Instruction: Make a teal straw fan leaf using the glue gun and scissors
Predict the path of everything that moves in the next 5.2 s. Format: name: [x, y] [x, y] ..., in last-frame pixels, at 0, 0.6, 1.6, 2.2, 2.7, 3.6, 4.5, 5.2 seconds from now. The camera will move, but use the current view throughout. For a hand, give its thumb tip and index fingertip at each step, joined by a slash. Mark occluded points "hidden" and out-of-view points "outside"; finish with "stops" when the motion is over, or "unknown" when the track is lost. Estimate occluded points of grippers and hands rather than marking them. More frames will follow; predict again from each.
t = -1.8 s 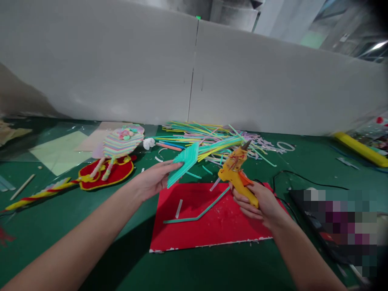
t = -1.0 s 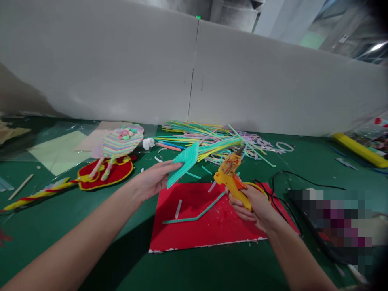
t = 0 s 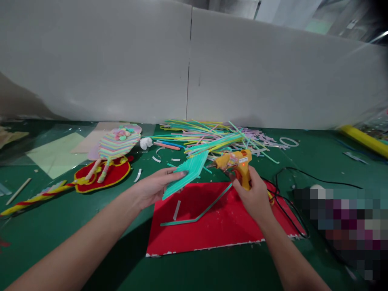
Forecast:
yellow-orange hot glue gun: [239, 163] [236, 165] [239, 162] [243, 161] [246, 159] [247, 158] [245, 161] [241, 173]
teal straw fan leaf: [189, 173] [188, 173] [188, 173] [190, 174] [190, 175] [191, 176] [192, 176] [188, 185]
left hand: [187, 175]/[185, 173] [187, 175]/[185, 174] [187, 175]/[185, 174] [189, 176]/[186, 175] [190, 178]/[188, 177] [190, 179]/[189, 175] [192, 179]/[188, 174] [189, 188]/[186, 187]
right hand: [233, 177]/[238, 174] [232, 178]/[236, 176] [236, 177]/[240, 172] [238, 174]/[243, 172] [240, 172]/[244, 169] [243, 172]/[245, 168] [237, 172]/[244, 170] [233, 176]/[235, 176]

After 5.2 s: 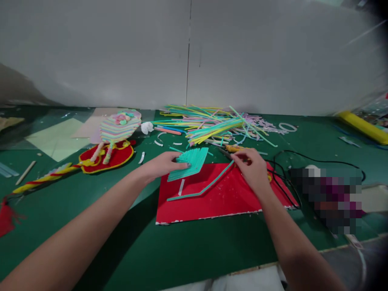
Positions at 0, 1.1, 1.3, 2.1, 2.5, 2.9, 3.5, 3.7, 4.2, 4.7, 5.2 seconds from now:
teal straw fan leaf: [190, 163] [188, 177] [189, 178] [188, 182] [188, 183] [187, 183] [185, 185] stops
long bent teal straw: [208, 187] [203, 190] [203, 190] [202, 189] [202, 189] [202, 187] [199, 189] stops
left hand: [192, 166]/[189, 167] [188, 179]/[184, 176] [188, 180]/[184, 177] [188, 184]/[181, 182] [187, 185]/[185, 178] [174, 189]/[177, 185] [167, 200]/[170, 195] [167, 200]/[170, 195] [165, 199]/[169, 195] [163, 198]/[168, 195] [163, 197]/[167, 195]
right hand: [233, 156]/[235, 156] [212, 184]/[208, 188] [212, 184]/[207, 187] [209, 185]/[206, 189] [209, 185]/[206, 188] [209, 185]/[205, 188] [208, 187]/[204, 189] [203, 191]/[198, 188] [192, 198]/[191, 195] stops

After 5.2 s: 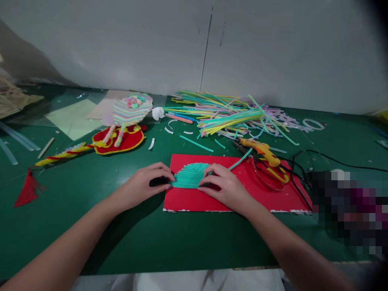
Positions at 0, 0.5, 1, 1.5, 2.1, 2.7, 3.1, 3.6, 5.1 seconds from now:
teal straw fan leaf: [192, 175] [194, 176] [194, 175] [205, 173] stops
long bent teal straw: [209, 184] [212, 181] [215, 180] [217, 177] [215, 175] [214, 175] [213, 176] [212, 177] [210, 179]
left hand: [171, 184]/[175, 183] [171, 184]/[176, 183] [170, 181]/[173, 175] [201, 187]/[203, 183] stops
right hand: [200, 187]/[200, 186] [218, 178]/[214, 176] [230, 171]/[225, 170] [230, 169]/[226, 168] [226, 165]/[222, 167] [225, 163]/[219, 165] [225, 164]/[218, 166] [220, 169]/[217, 167] [215, 174]/[212, 175]

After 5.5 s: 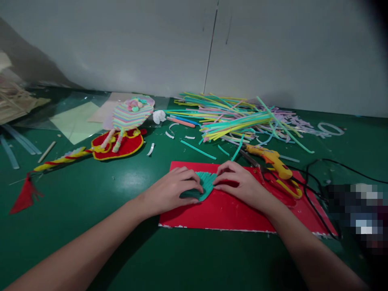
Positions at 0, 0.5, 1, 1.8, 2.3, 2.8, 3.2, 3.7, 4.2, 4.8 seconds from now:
right hand: [216, 186]/[213, 187] [214, 188]/[212, 187] [215, 187]/[213, 187] [225, 178]/[220, 177] [225, 178]/[221, 178] [217, 187]/[214, 186] [215, 189]/[211, 188] [212, 191]/[209, 191] [210, 194]/[209, 193] [211, 197]/[209, 198]

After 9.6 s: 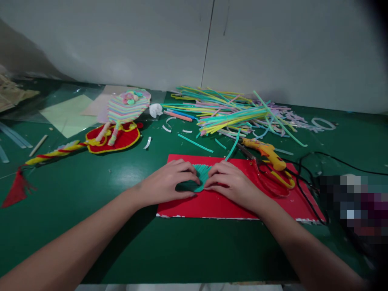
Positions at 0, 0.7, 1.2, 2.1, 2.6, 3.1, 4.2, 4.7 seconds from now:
long bent teal straw: [205, 185] [204, 185] [203, 186] [203, 186] [203, 186] [205, 185] [211, 181] [212, 178]
left hand: [195, 195]/[200, 187] [195, 194]/[200, 186] [196, 192]/[200, 186] [195, 192]/[200, 187] [195, 192]/[200, 186] [196, 192]/[200, 187] [195, 192]/[199, 187] [197, 177]/[201, 178]
right hand: [206, 188]/[205, 189] [206, 189]/[204, 189] [205, 188]/[202, 189] [205, 189]/[203, 191] [205, 188]/[203, 191] [209, 186]/[206, 187] [219, 172]/[217, 172] [225, 161]/[224, 162]

